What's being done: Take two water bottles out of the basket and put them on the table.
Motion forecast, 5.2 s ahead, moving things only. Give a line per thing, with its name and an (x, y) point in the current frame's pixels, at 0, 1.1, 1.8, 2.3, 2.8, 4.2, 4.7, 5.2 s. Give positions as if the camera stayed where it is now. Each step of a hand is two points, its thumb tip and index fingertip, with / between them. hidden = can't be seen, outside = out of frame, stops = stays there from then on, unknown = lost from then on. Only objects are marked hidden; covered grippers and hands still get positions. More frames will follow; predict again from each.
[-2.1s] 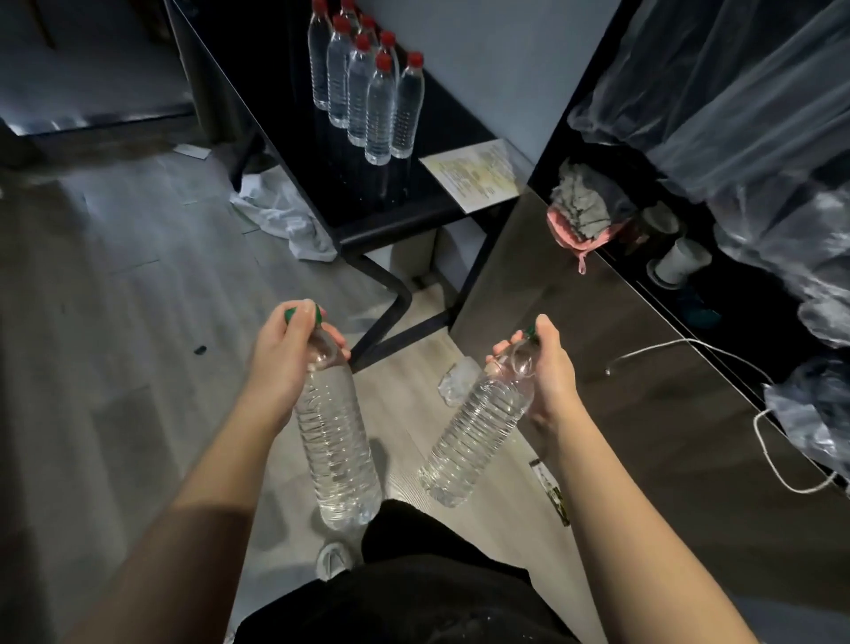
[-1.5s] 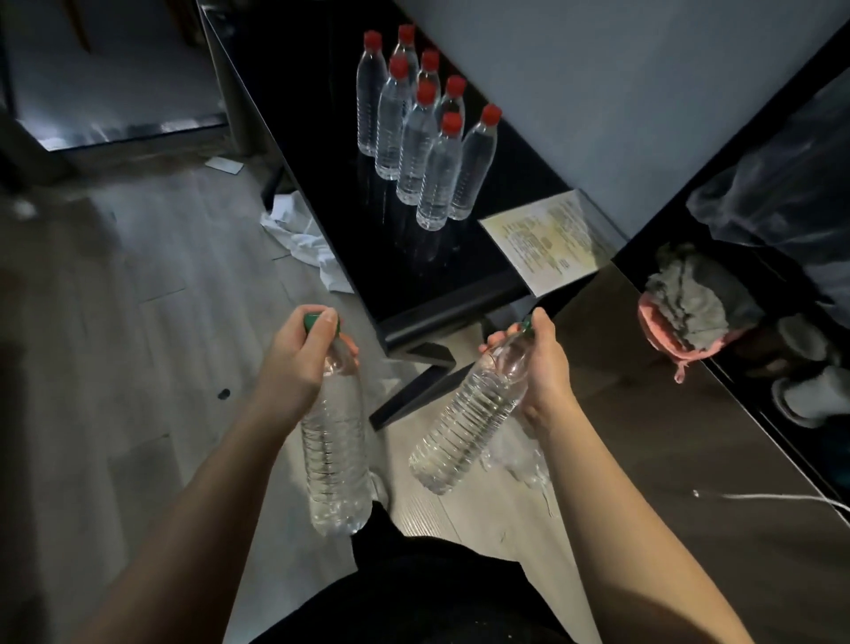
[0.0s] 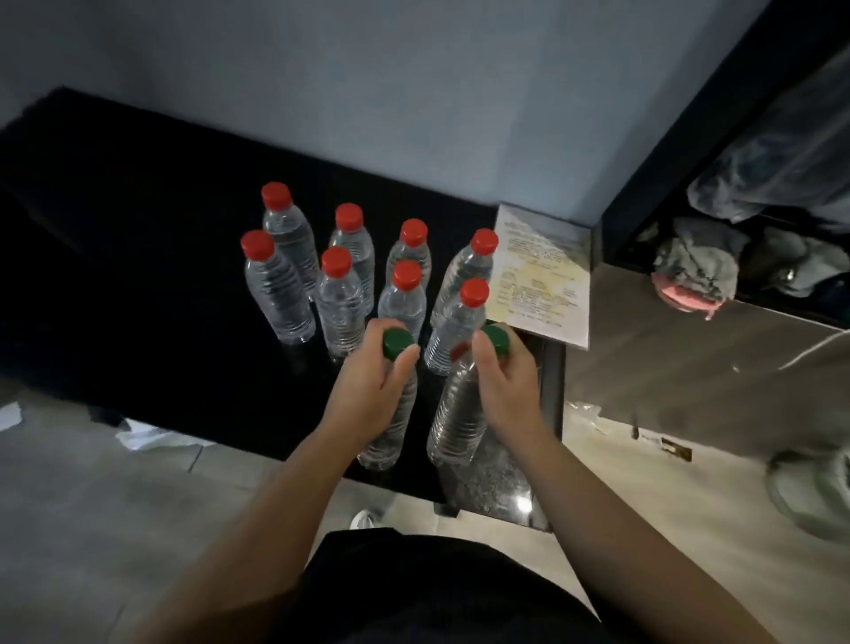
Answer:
green-capped water bottle: (389, 405) (383, 392) (396, 372) (398, 363) (398, 362) hidden hidden hidden
green-capped water bottle: (465, 402) (438, 397) (439, 380) (443, 372) (452, 374) hidden hidden hidden
left hand: (413, 345)/(406, 337) (398, 377)/(398, 353) (410, 357)/(407, 330) (411, 352)/(406, 324) (411, 366)/(387, 331) (782, 624)/(749, 580) outside outside
right hand: (474, 334)/(463, 349) (438, 373)/(446, 362) (432, 360)/(445, 340) (435, 361)/(455, 338) (436, 373)/(471, 336) outside outside outside

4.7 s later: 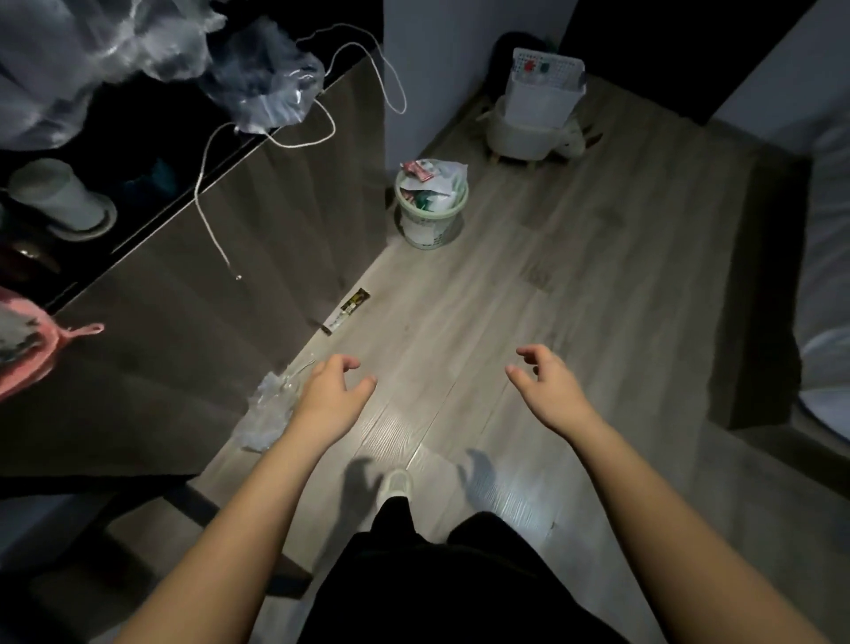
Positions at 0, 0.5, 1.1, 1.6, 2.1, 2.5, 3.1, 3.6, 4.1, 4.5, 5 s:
red-capped water bottle: (529, 73) (529, 73) (529, 73) (529, 73) (529, 73) (529, 73) (529, 73) (529, 73) (530, 62) (538, 59) (543, 38)
green-capped water bottle: (545, 74) (545, 74) (545, 74) (545, 74) (545, 74) (545, 74) (545, 74) (545, 74) (542, 64) (555, 59) (562, 43)
left hand: (369, 373)/(355, 364) (451, 275)/(435, 272) (570, 176)/(550, 168) (570, 106)/(556, 107) (589, 34)/(580, 37) (585, 16)/(580, 17) (545, 39)/(535, 42) (531, 73)/(525, 69) (535, 60)/(531, 57) (543, 56)/(538, 56) (546, 33)/(543, 37)
right hand: (508, 366)/(516, 353) (587, 296)/(592, 291) (675, 196)/(676, 195) (662, 115)/(663, 119) (656, 61)/(657, 66) (642, 18)/(639, 23) (571, 42)/(571, 44) (541, 74)/(540, 70) (542, 60)/(541, 59) (552, 56)/(553, 54) (563, 34)/(560, 41)

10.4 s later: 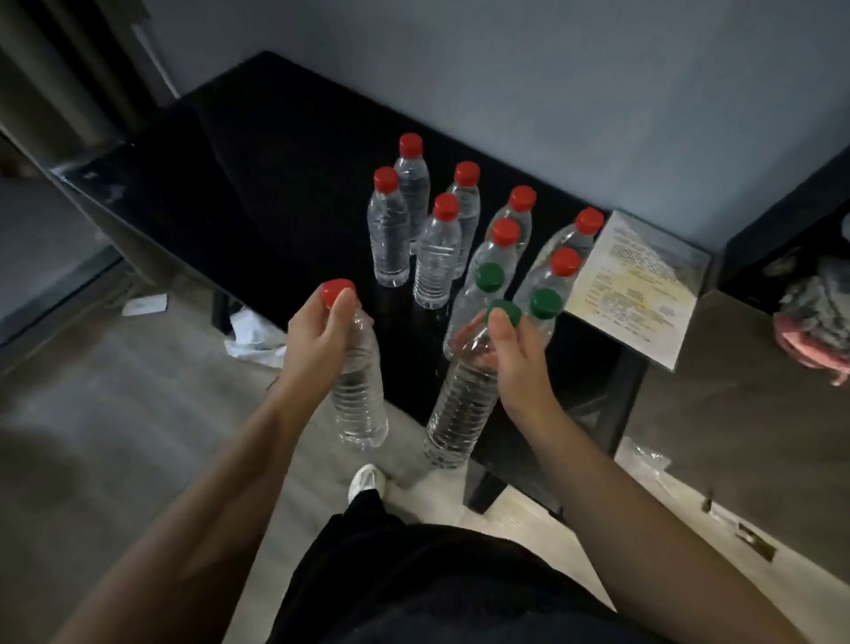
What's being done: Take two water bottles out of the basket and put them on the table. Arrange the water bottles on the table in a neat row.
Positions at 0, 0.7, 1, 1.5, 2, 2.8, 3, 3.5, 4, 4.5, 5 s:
red-capped water bottle: (355, 372) (364, 277) stops
green-capped water bottle: (469, 392) (413, 295) stops
red-capped water bottle: (513, 215) (513, 215) (513, 215) (513, 215) (513, 215) (519, 208) (534, 176) (573, 139) (577, 145) (586, 153) (595, 148)
red-capped water bottle: (568, 242) (568, 242) (568, 242) (568, 242) (568, 242) (562, 245) (576, 213) (604, 170) (608, 179) (618, 177) (632, 164)
left hand: (348, 287)/(360, 309) (371, 241)/(375, 237) (378, 247)/(383, 230) (378, 197)/(385, 172) (532, 182)/(545, 157) (533, 202)/(540, 191) (554, 165)/(554, 156) (596, 125)/(594, 114) (578, 163)/(587, 131) (574, 193)/(579, 166) (583, 191)/(581, 164)
right hand: (490, 305)/(467, 323) (402, 250)/(407, 251) (401, 245)/(406, 250) (429, 207)/(445, 189) (570, 211)/(591, 187) (570, 221)/(582, 212) (584, 185)/(597, 180) (612, 140)/(627, 139) (588, 190)/(617, 171) (581, 199)/(604, 189) (593, 198)/(607, 190)

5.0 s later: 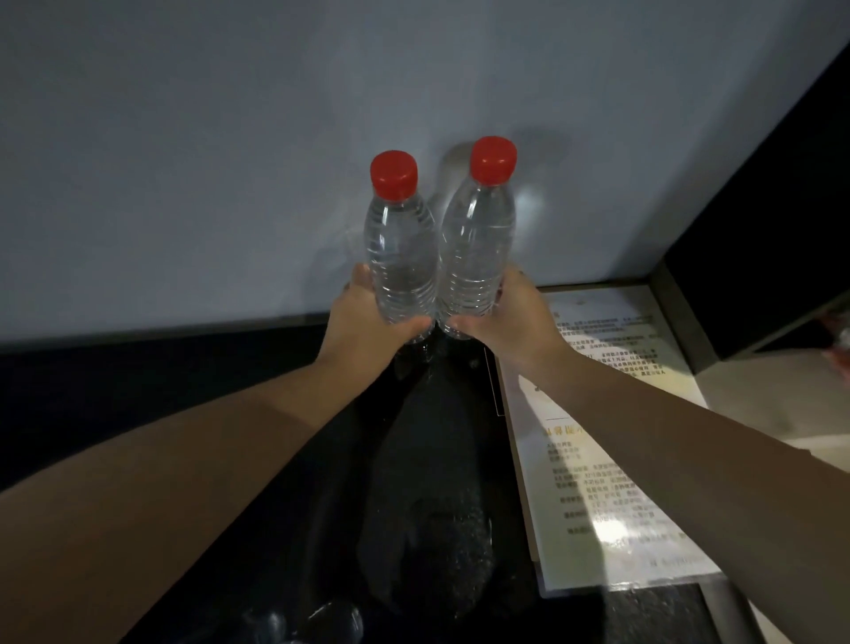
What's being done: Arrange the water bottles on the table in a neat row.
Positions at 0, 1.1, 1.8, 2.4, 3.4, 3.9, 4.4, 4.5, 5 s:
red-capped water bottle: outside outside outside outside (96, 620) (142, 477) (229, 342) (224, 343) (257, 337)
red-capped water bottle: outside outside outside outside (236, 606) (280, 444) (320, 329) (316, 329) (340, 326)
left hand: (430, 321)/(397, 277) (251, 474)/(240, 368) outside outside outside/(102, 513) (187, 505)/(136, 401) (271, 369)/(238, 291) (268, 370)/(235, 297) (294, 405)/(268, 358)
right hand: (452, 323)/(465, 301) (422, 465)/(454, 349) outside outside outside/(250, 504) (244, 471)/(298, 382) (295, 343)/(333, 283) (287, 342)/(328, 294) (319, 404)/(333, 366)

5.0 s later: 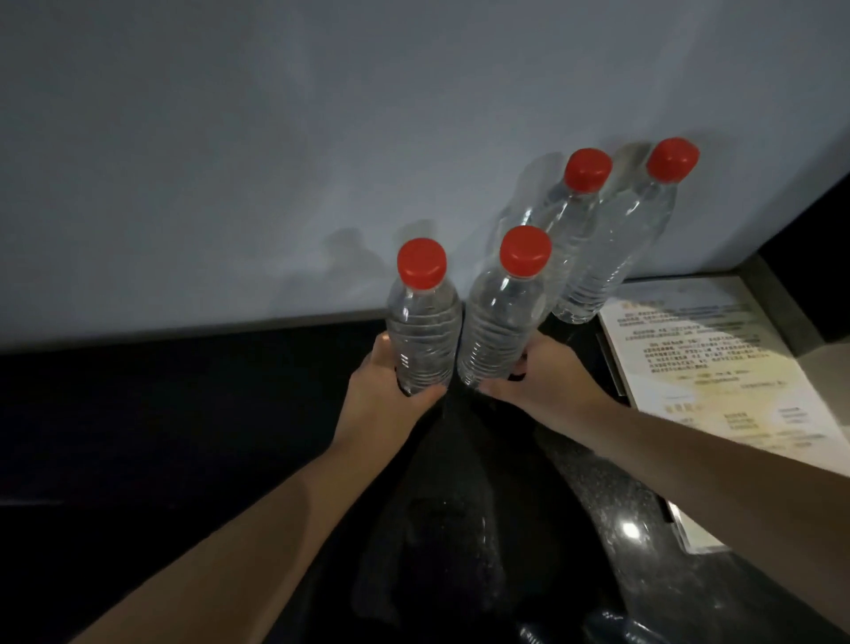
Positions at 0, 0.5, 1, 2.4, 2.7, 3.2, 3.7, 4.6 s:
red-capped water bottle: (424, 323) (427, 279) (421, 272) (424, 246) (424, 261) stops
red-capped water bottle: (502, 312) (500, 277) (491, 268) (491, 245) (489, 254) stops
red-capped water bottle: outside outside outside outside outside outside outside (327, 514)
red-capped water bottle: outside outside outside outside outside outside outside (434, 542)
left hand: (449, 385)/(424, 342) (454, 347)/(428, 313) (444, 344)/(418, 306) (444, 322)/(403, 285) (436, 351)/(377, 299) outside/(619, 535) outside (303, 519)/(245, 476)
right hand: (472, 384)/(483, 350) (469, 344)/(485, 334) (467, 331)/(498, 336) (466, 316)/(508, 331) (485, 358)/(507, 332) outside/(761, 519) outside (423, 491)/(456, 469)

